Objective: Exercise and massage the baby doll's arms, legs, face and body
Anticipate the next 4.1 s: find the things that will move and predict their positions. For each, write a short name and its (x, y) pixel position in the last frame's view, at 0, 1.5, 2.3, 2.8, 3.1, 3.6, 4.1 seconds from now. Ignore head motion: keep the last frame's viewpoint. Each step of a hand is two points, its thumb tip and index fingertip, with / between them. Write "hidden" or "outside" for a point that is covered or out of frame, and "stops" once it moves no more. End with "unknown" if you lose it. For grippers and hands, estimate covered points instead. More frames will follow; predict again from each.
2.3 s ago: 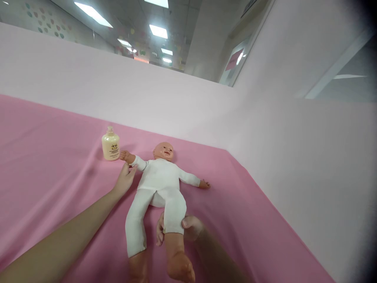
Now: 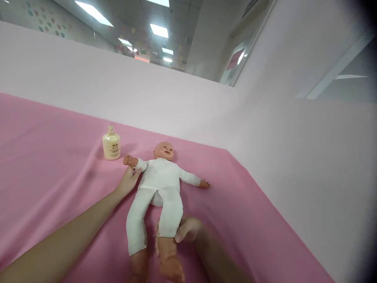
left hand: (143, 167)/(141, 165) (137, 165)/(136, 161) (140, 166)/(139, 162) (143, 170)/(144, 163) (146, 174)/(151, 166) (142, 167)/(142, 164) (136, 163)/(137, 160)

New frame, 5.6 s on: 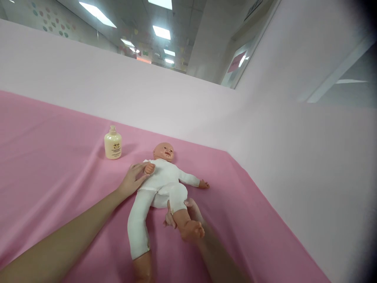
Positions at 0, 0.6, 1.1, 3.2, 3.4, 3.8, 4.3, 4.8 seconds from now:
left hand: (148, 173)/(150, 166) (142, 165)/(142, 163) stops
right hand: (183, 201)/(173, 215) (175, 227)/(164, 224) (178, 212)/(166, 222) unknown

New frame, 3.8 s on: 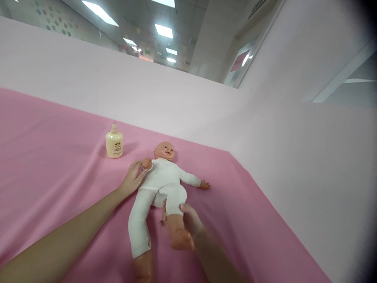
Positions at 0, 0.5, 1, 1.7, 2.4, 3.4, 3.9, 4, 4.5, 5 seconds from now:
right hand: (179, 205)/(166, 209) (180, 199)/(168, 199) (175, 225)/(158, 213) (183, 192)/(170, 192) (169, 208)/(156, 224) (172, 212)/(160, 221) (161, 215)/(153, 248) (164, 219)/(152, 243) (171, 228)/(158, 226) (173, 231)/(159, 225)

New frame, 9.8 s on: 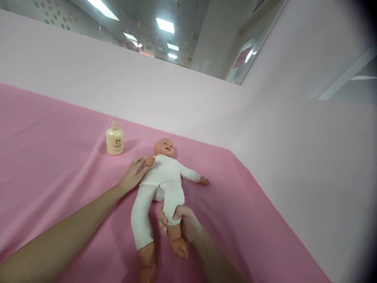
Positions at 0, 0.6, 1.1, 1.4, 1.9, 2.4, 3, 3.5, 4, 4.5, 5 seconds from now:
left hand: (147, 166)/(150, 160) (148, 167)/(150, 160) (148, 167)/(151, 161) (142, 159)/(144, 157) (150, 171)/(153, 163) (150, 170)/(152, 162) (146, 163)/(147, 158) (148, 169)/(151, 161) (148, 167)/(150, 160) (146, 165)/(148, 160) (149, 169)/(152, 161)
right hand: (176, 218)/(165, 209) (185, 223)/(163, 205) (178, 190)/(168, 197) (180, 214)/(162, 218) (182, 189)/(169, 203) (184, 194)/(168, 199) (181, 209)/(165, 210) (179, 189)/(173, 201) (173, 218)/(161, 219) (181, 203)/(166, 202) (183, 192)/(171, 196)

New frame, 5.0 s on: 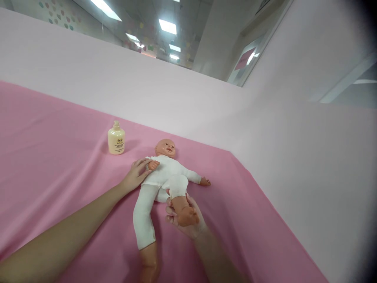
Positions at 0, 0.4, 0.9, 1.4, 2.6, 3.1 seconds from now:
left hand: (150, 169)/(153, 161) (150, 168)/(152, 160) (150, 170)/(153, 162) (149, 167)/(151, 160) (150, 168)/(151, 161) (140, 158)/(141, 156)
right hand: (184, 193)/(172, 197) (186, 218)/(166, 216) (188, 188)/(173, 200) (187, 197)/(170, 201) (183, 196)/(170, 199) unknown

